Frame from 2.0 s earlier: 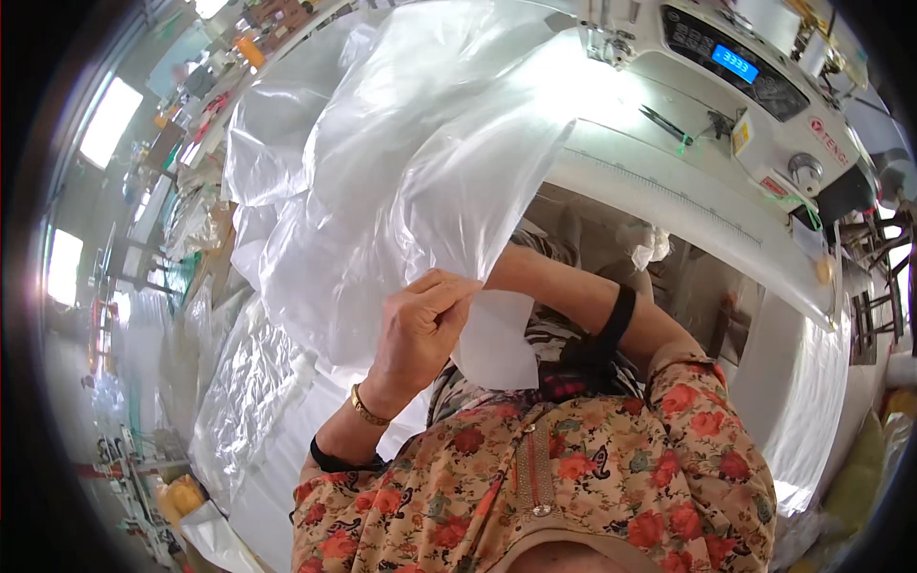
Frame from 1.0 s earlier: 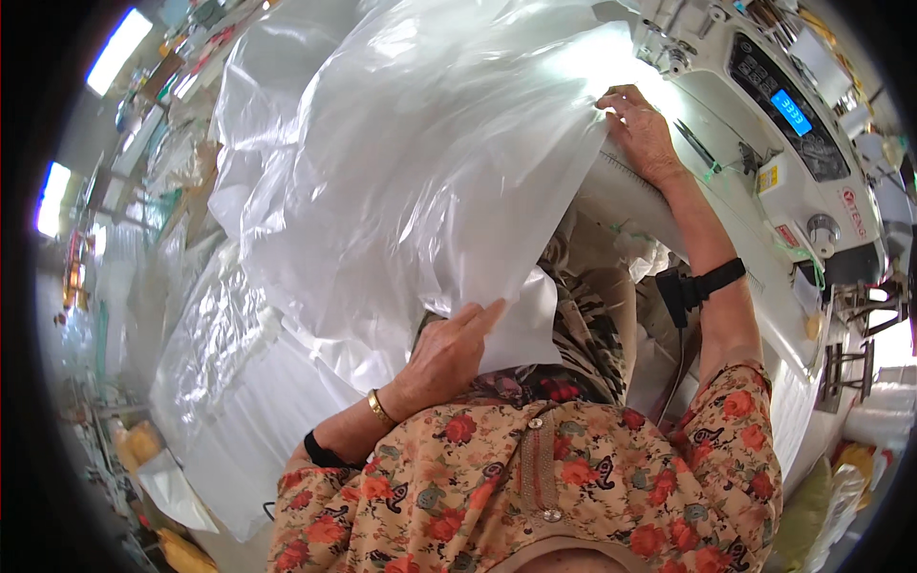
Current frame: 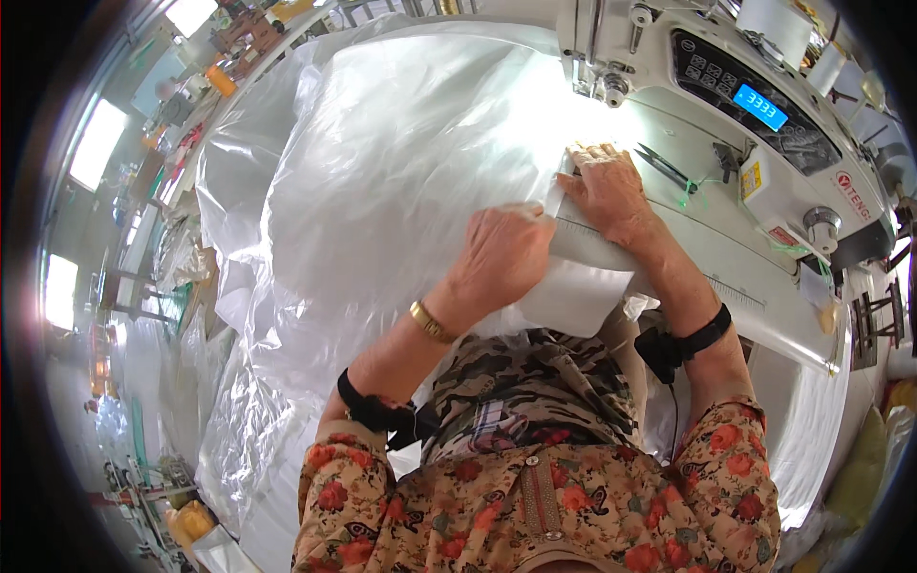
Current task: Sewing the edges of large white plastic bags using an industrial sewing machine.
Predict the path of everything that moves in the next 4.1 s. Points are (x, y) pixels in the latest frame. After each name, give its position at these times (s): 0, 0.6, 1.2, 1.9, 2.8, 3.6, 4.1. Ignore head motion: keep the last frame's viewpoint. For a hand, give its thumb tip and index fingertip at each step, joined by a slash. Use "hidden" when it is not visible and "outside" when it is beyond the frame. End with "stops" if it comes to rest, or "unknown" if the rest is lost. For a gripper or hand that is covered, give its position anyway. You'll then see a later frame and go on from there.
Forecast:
large translucent white plastic bag: (398, 193) (393, 224) (376, 171) (371, 211) (371, 215) (373, 216) (369, 231)
left hand: (535, 236)/(529, 241) (562, 377)/(569, 352) (326, 282)/(321, 262) (444, 236)/(439, 225) (413, 144)/(418, 162) (422, 122)/(426, 128) (411, 130)/(418, 128)
right hand: (563, 178)/(573, 153) (604, 162)/(596, 145) (511, 295)/(509, 293) (564, 305)/(578, 306) (553, 159)/(558, 145) (561, 162)/(551, 165) (534, 162)/(530, 163)

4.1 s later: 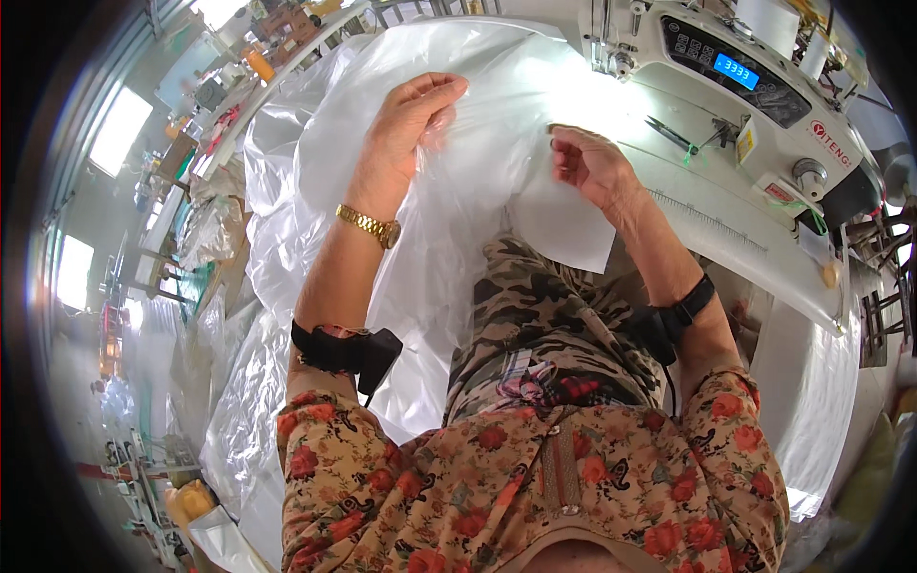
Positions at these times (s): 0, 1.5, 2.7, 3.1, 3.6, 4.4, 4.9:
large translucent white plastic bag: (415, 172) (418, 194) (431, 176) (429, 175) (432, 175) (436, 172) (444, 178)
left hand: (463, 82)/(467, 84) (582, 180)/(581, 170) (517, 186)/(509, 178) (585, 198)/(597, 169) (580, 179)/(578, 169) (597, 179)/(592, 176) (597, 184)/(600, 174)
right hand: (558, 127)/(555, 130) (600, 209)/(584, 218) (595, 202)/(602, 207) (591, 201)/(598, 200) (587, 207)/(599, 181) (601, 177)/(602, 163) (623, 245)/(635, 231)

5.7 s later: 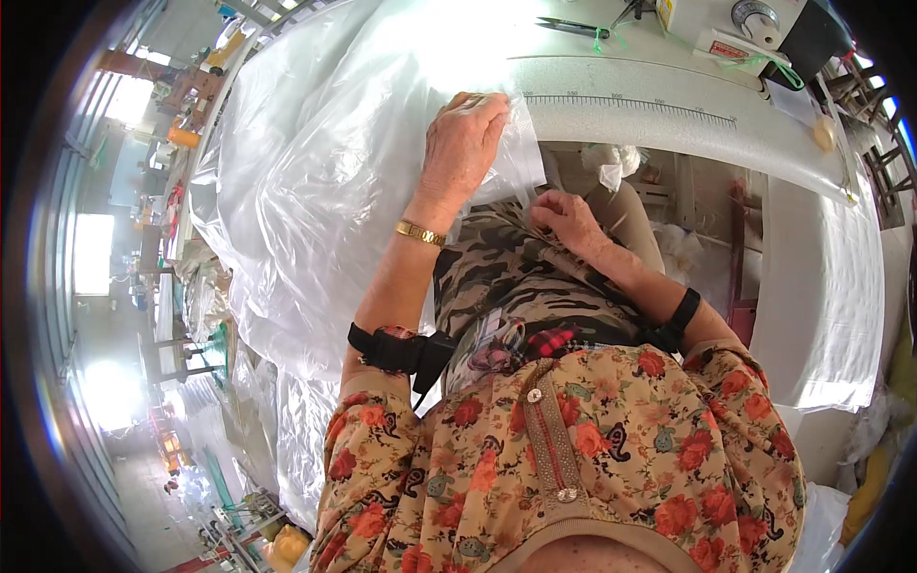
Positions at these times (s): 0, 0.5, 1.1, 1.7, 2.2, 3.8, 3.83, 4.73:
large translucent white plastic bag: (351, 169) (344, 160) (337, 160) (341, 156) (345, 161) (336, 165) (336, 166) (335, 206)
left hand: (505, 115)/(504, 108) (483, 104)/(480, 104) (494, 111)/(489, 105) (488, 116)/(488, 108) (495, 126)/(499, 111) (512, 132)/(501, 130) (514, 130)/(500, 131) (484, 141)/(481, 125)
right hand: (530, 208)/(535, 210) (533, 162)/(532, 139) (506, 138)/(504, 108) (510, 102)/(507, 90) (523, 108)/(522, 91) (516, 213)/(525, 218) (516, 214)/(528, 220) (519, 151)/(526, 144)

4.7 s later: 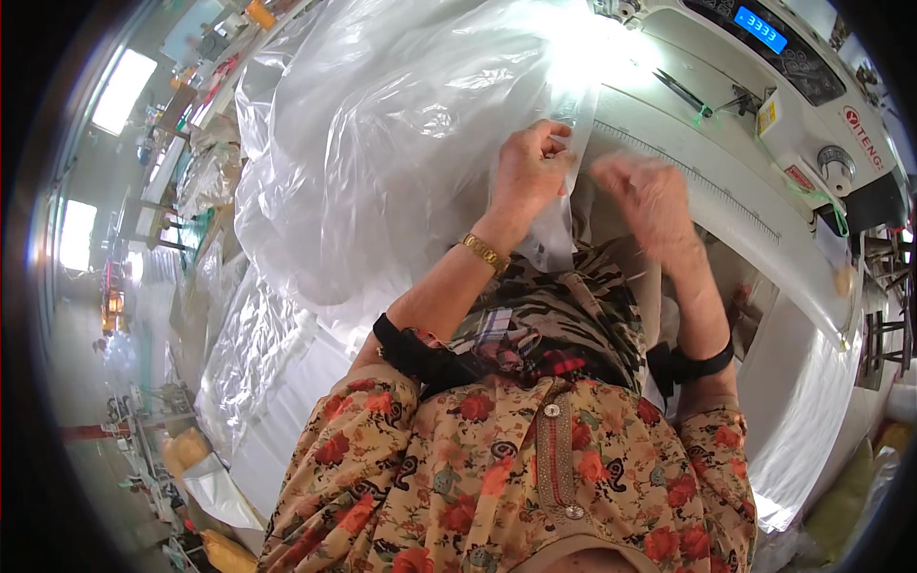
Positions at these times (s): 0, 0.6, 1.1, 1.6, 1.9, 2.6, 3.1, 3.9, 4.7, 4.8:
large translucent white plastic bag: (401, 143) (412, 141) (414, 106) (412, 94) (406, 94) (406, 49) (385, 81) (383, 99) stops
left hand: (570, 153)/(572, 137) (575, 155)/(579, 137) (575, 116)/(575, 115) (597, 65)/(590, 72) (599, 61)/(588, 45) (368, 125)/(355, 125) (578, 55)/(589, 45) (534, 79)/(538, 77) (581, 117)/(595, 105) (580, 119)/(593, 106)
right hand: (600, 178)/(606, 175) (593, 92)/(600, 73) (592, 87)/(600, 74) (614, 84)/(609, 71) (620, 89)/(616, 77) (588, 91)/(603, 73) (603, 90)/(614, 89) (594, 116)/(603, 119) (603, 112)/(606, 115) (603, 112)/(606, 115)

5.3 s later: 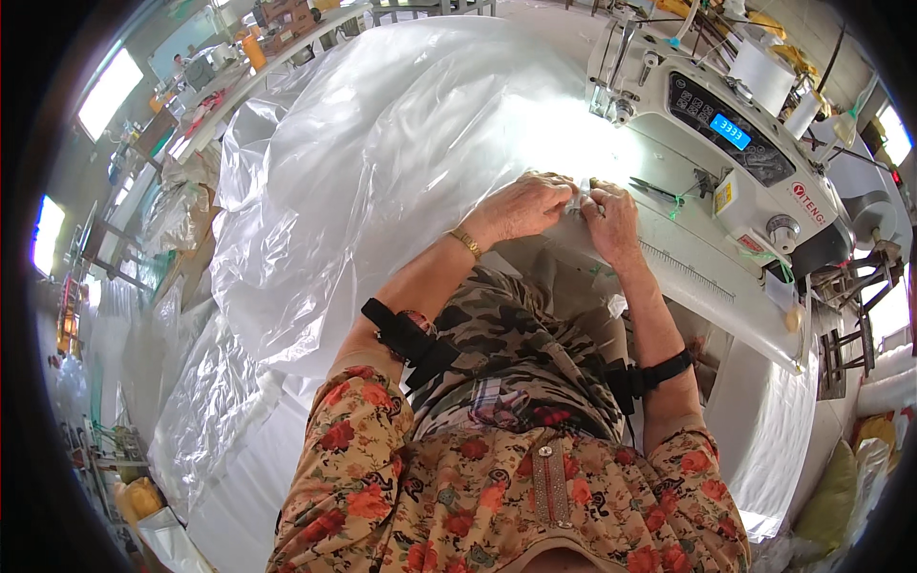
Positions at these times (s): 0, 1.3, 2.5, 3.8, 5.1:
large translucent white plastic bag: (380, 175) (389, 178) (386, 188) (387, 154) (410, 140)
left hand: (557, 211)/(557, 203) (570, 206)/(576, 201) (565, 214)/(572, 204) (574, 173)/(574, 168) (568, 157)/(566, 153)
right hand: (585, 199)/(586, 200) (581, 202)/(584, 198) (580, 224)/(582, 215) (584, 172)/(588, 169) (579, 161)/(579, 155)

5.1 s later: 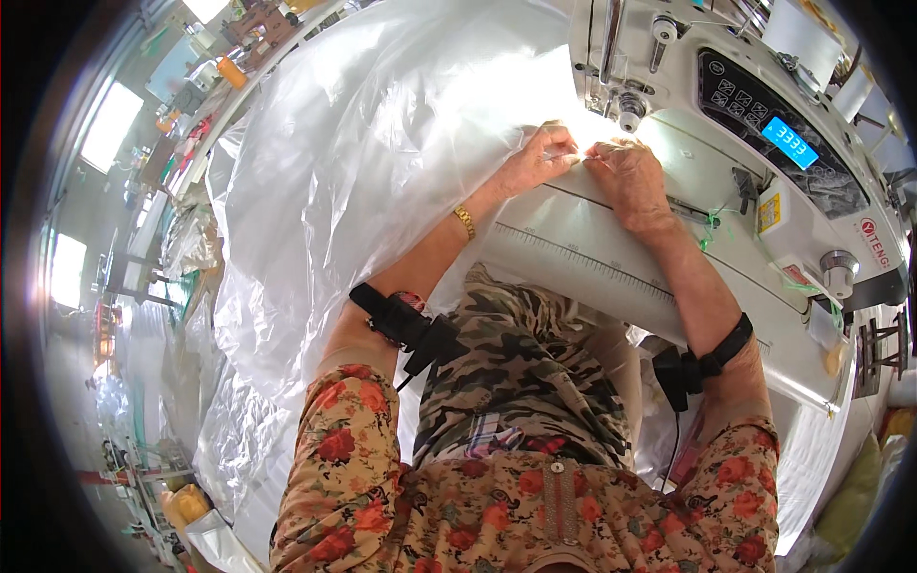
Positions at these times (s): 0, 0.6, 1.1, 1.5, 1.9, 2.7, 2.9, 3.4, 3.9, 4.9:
large translucent white plastic bag: (380, 165) (375, 167) (375, 169) (375, 175) (381, 178) (386, 176) (382, 177) (382, 182) (369, 186) (366, 222)
left hand: (573, 158)/(571, 153) (582, 145)/(579, 144) (575, 160)/(564, 148) (580, 153)/(571, 142) (587, 149)/(577, 122) (580, 132)/(569, 127) (576, 127)/(569, 122) (591, 123)/(592, 119) (589, 180)/(589, 155) (272, 196)/(263, 189)
right hand: (588, 163)/(587, 153) (585, 164)/(589, 155) (587, 158)/(591, 153) (595, 151)/(602, 144) (604, 156)/(603, 140) (600, 165)/(606, 165) (599, 165)/(608, 167) (603, 171)/(612, 170) (607, 167)/(615, 163) (584, 263)/(586, 242)

